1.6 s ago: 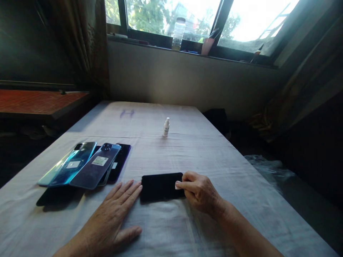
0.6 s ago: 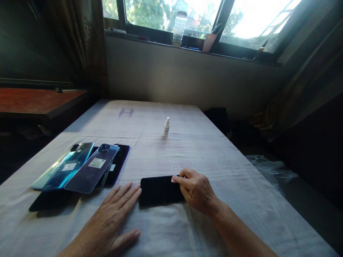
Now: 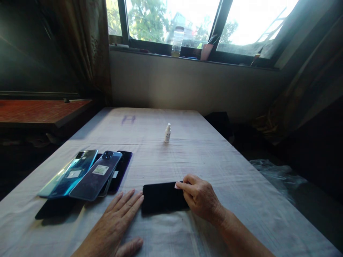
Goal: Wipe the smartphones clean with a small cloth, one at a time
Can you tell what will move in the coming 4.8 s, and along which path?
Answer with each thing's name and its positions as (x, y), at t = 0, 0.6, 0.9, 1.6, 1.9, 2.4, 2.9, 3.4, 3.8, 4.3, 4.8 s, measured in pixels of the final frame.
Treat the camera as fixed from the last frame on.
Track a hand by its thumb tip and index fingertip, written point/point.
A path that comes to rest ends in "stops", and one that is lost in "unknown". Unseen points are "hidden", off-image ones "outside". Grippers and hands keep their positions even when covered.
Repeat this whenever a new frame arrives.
small white cloth: (177, 186) (179, 185) (180, 187) (179, 184) (183, 193) (186, 189) (188, 191) (178, 183) (175, 183) (176, 196) (176, 206)
right hand: (186, 188)/(175, 186) (187, 189)/(176, 188) (189, 190)/(178, 190) (187, 188)/(177, 186) (191, 192)/(180, 194) (194, 190)/(182, 190) (196, 192)/(185, 194) (186, 186)/(175, 186) (184, 185)/(173, 185) (186, 198)/(173, 198) (183, 208)/(174, 209)

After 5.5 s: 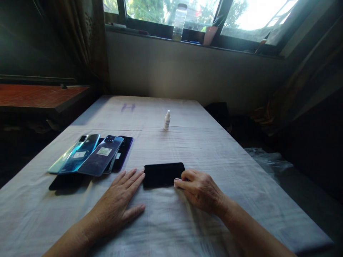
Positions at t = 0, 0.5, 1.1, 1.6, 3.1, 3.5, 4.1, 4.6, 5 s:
small white cloth: (176, 183) (186, 178) (178, 164) (174, 165) (186, 162) (184, 170) (187, 176) (188, 179) (188, 182)
left hand: (143, 205)/(146, 175) (142, 205)/(146, 175) (141, 205)/(145, 175) (141, 205)/(146, 175) (138, 198)/(146, 179) stops
right hand: (183, 184)/(174, 185) (196, 179)/(184, 179) (185, 166)/(175, 165) (181, 166)/(172, 167) (192, 162)/(183, 161) (191, 171)/(181, 172) (193, 176)/(184, 178) (190, 181)/(185, 182) (190, 183)/(185, 185)

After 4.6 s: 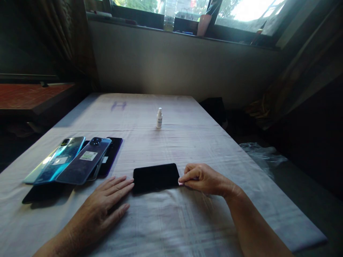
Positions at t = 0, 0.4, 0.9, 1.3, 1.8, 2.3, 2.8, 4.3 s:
small white cloth: (181, 182) (181, 184) (182, 185) (182, 185) (178, 188) (177, 184) (176, 184) (168, 187)
right hand: (182, 184)/(177, 185) (182, 186)/(177, 188) (184, 186)/(178, 188) (184, 186)/(178, 189) (183, 189)/(175, 192) (180, 186)/(174, 189) (181, 186)/(172, 189) (171, 188)/(166, 192)

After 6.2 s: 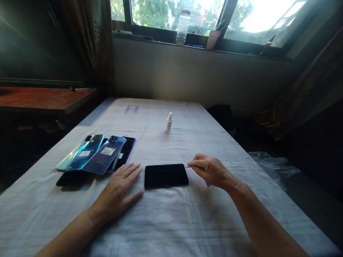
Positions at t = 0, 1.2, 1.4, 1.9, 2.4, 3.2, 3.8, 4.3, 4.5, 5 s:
small white cloth: (189, 165) (186, 168) (186, 171) (185, 171) (185, 171) (183, 171) (184, 170) (183, 170) (181, 173) (178, 166)
stack of blue, purple and green smartphones: (98, 157) (98, 157) (98, 157) (98, 157) (102, 157) (109, 149) (128, 132) stops
left hand: (141, 190)/(143, 169) (144, 188)/(148, 166) (142, 187)/(147, 172) (122, 189)/(130, 185) (92, 179)/(86, 154) (108, 161)/(100, 143) (129, 141)/(119, 127) (142, 210)/(152, 197) (144, 212)/(155, 196) (149, 222)/(155, 190)
right hand: (192, 167)/(185, 167) (189, 169)/(183, 170) (190, 171)/(182, 172) (190, 171)/(182, 173) (190, 171)/(182, 173) (189, 171)/(181, 173) (189, 171)/(180, 172) (189, 171)/(181, 172) (187, 174)/(179, 175) (182, 168)/(175, 168)

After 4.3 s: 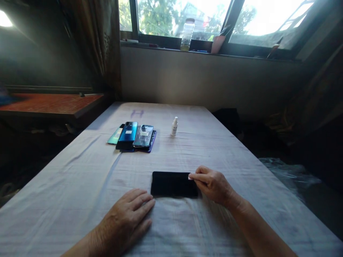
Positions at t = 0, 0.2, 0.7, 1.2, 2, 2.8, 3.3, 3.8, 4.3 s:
small white cloth: (190, 177) (189, 181) (185, 173) (183, 177) (182, 173) (182, 169) (173, 168) (172, 169) (177, 170)
black smartphone: (174, 184) (174, 184) (171, 180) (168, 177) stops
left hand: (148, 219)/(159, 206) (150, 221)/(161, 205) (156, 233)/(162, 198) (174, 240)/(178, 199) (172, 238)/(175, 201) (170, 234)/(175, 200) (171, 234)/(175, 199) (172, 236)/(174, 200) (170, 228)/(174, 201)
right hand: (196, 178)/(188, 179) (194, 181)/(186, 182) (189, 175)/(181, 174) (190, 177)/(179, 177) (190, 175)/(180, 175) (189, 170)/(179, 170) (180, 169)/(172, 169) (178, 170)/(171, 171) (182, 171)/(174, 172)

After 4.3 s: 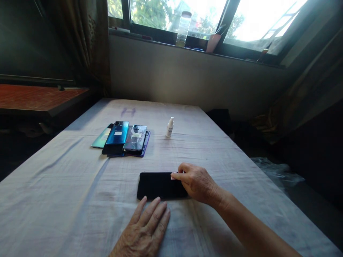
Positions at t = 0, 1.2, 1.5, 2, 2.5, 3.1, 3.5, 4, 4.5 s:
small white cloth: (173, 176) (170, 190) (175, 191) (171, 193) (175, 192) (174, 194) (169, 195) (163, 193) (158, 193)
right hand: (179, 178)/(170, 179) (179, 191)/(169, 192) (183, 191)/(173, 193) (178, 195)/(173, 198) (182, 193)/(174, 195) (177, 195)/(171, 196) (174, 197)/(167, 197) (166, 195)/(160, 194) (161, 196)/(156, 194)

